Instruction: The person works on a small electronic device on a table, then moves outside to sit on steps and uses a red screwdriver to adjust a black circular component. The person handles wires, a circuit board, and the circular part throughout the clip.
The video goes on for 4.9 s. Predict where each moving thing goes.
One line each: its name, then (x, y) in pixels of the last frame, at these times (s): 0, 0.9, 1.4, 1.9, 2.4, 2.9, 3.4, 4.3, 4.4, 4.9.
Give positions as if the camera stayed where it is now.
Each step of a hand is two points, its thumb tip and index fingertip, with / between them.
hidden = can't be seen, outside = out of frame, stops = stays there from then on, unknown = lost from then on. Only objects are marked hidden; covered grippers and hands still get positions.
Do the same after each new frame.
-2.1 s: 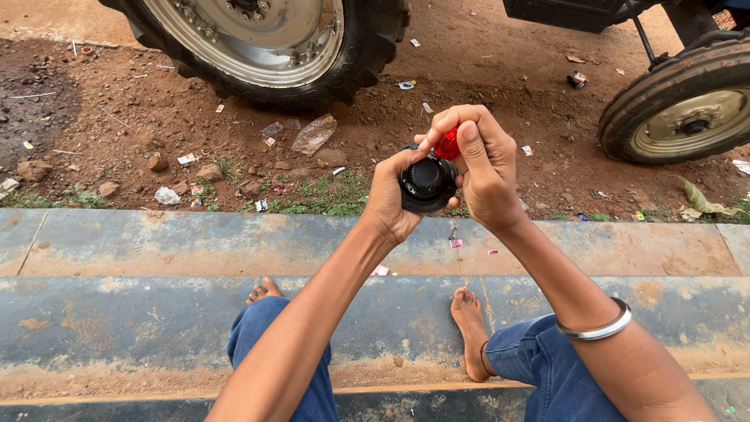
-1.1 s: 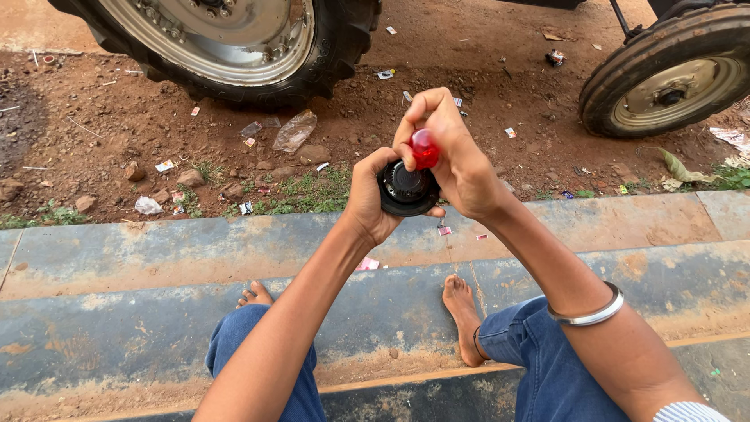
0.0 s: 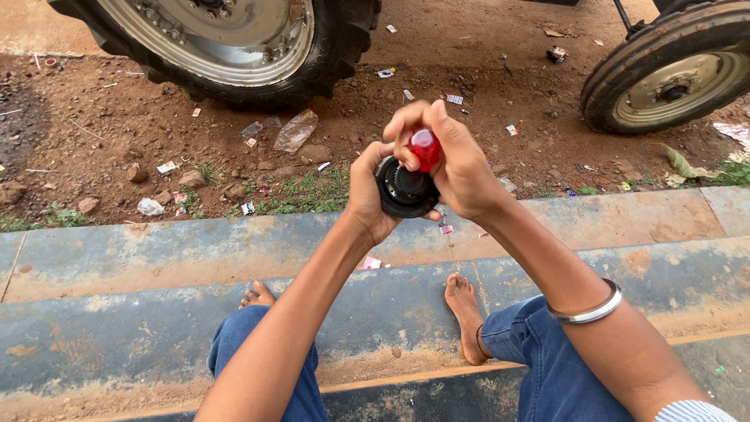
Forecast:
black circular component: (408, 188) (407, 185) (404, 180) (403, 181) (403, 178) (398, 174) stops
left hand: (388, 141)/(420, 157) (384, 141)/(424, 153) (382, 137)/(416, 155) (380, 136)/(418, 150) (384, 133)/(423, 151) (375, 130)/(410, 148) (373, 132)/(407, 149) (374, 130)/(398, 146) (371, 131)/(399, 146) (377, 132)/(408, 147)
right hand: (444, 106)/(403, 137) (426, 118)/(417, 136) (430, 116)/(429, 119) (428, 108)/(414, 113) (424, 116)/(415, 115) (434, 104)/(420, 114) (428, 110)/(428, 118) (451, 97)/(416, 111) (430, 107)/(424, 113) (426, 110)/(418, 112)

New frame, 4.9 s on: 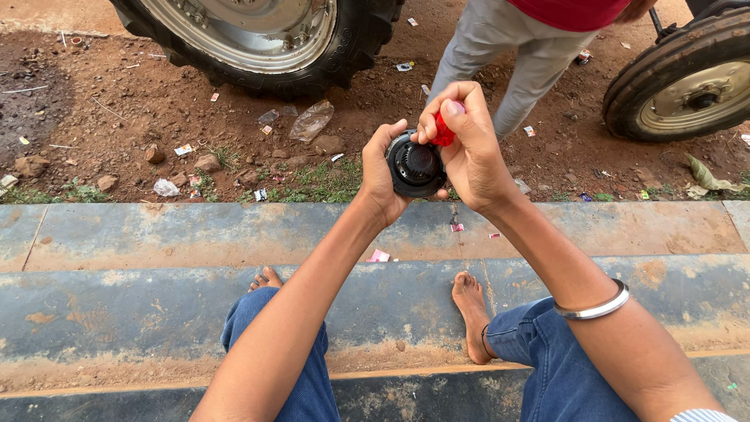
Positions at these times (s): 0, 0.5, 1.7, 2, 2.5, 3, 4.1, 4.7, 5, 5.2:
black circular component: (416, 164) (416, 166) (404, 167) (403, 170) (403, 171) (399, 161) (404, 163) (406, 160) (406, 163) (408, 171)
red screwdriver: (442, 129) (442, 129) (445, 157) (445, 160) (448, 159) (457, 152) (433, 181) (438, 172) stops
left hand: (399, 121)/(429, 138) (398, 122)/(433, 139) (396, 121)/(425, 151) (399, 125)/(428, 155) (405, 126)/(431, 158) (386, 121)/(423, 138) (374, 115)/(419, 137) (379, 115)/(422, 137) (386, 114)/(427, 143) (394, 122)/(432, 154)
right hand: (452, 100)/(443, 102) (461, 98)/(439, 83) (430, 165)/(431, 152) (430, 167)/(432, 155) (430, 169)/(431, 157) (434, 155)/(440, 146) (401, 183)/(410, 146) (402, 175)/(413, 141) (403, 178)/(416, 147) (402, 180)/(414, 151)

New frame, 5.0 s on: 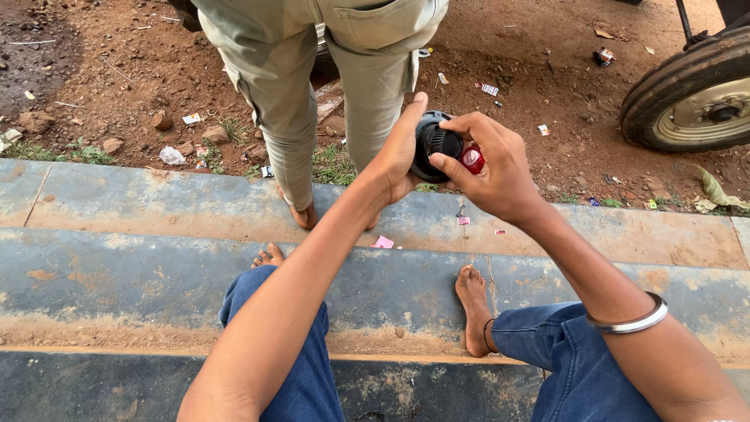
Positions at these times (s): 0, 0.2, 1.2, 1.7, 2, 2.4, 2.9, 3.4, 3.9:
black circular component: (435, 147) (435, 155) (432, 149) (439, 150) (438, 149) (438, 146) (438, 142) (433, 130) (439, 127)
red screwdriver: (472, 158) (472, 161) (475, 158) (476, 156) (473, 150) (478, 145) (476, 140) (483, 139) (479, 135)
left hand: (417, 93)/(457, 129) (424, 103)/(460, 140) (406, 112)/(437, 136) (411, 115)/(439, 130) (405, 117)/(431, 123) (403, 117)/(427, 121) (415, 105)/(427, 117) (440, 107)/(429, 100) (445, 112)/(432, 98)
right hand: (432, 161)/(449, 130) (432, 164)/(446, 134) (428, 161)/(437, 130) (447, 141)/(453, 119) (449, 133)/(453, 116) (454, 124)/(456, 109) (454, 127)/(447, 109) (457, 126)/(456, 98) (461, 117)/(461, 101)

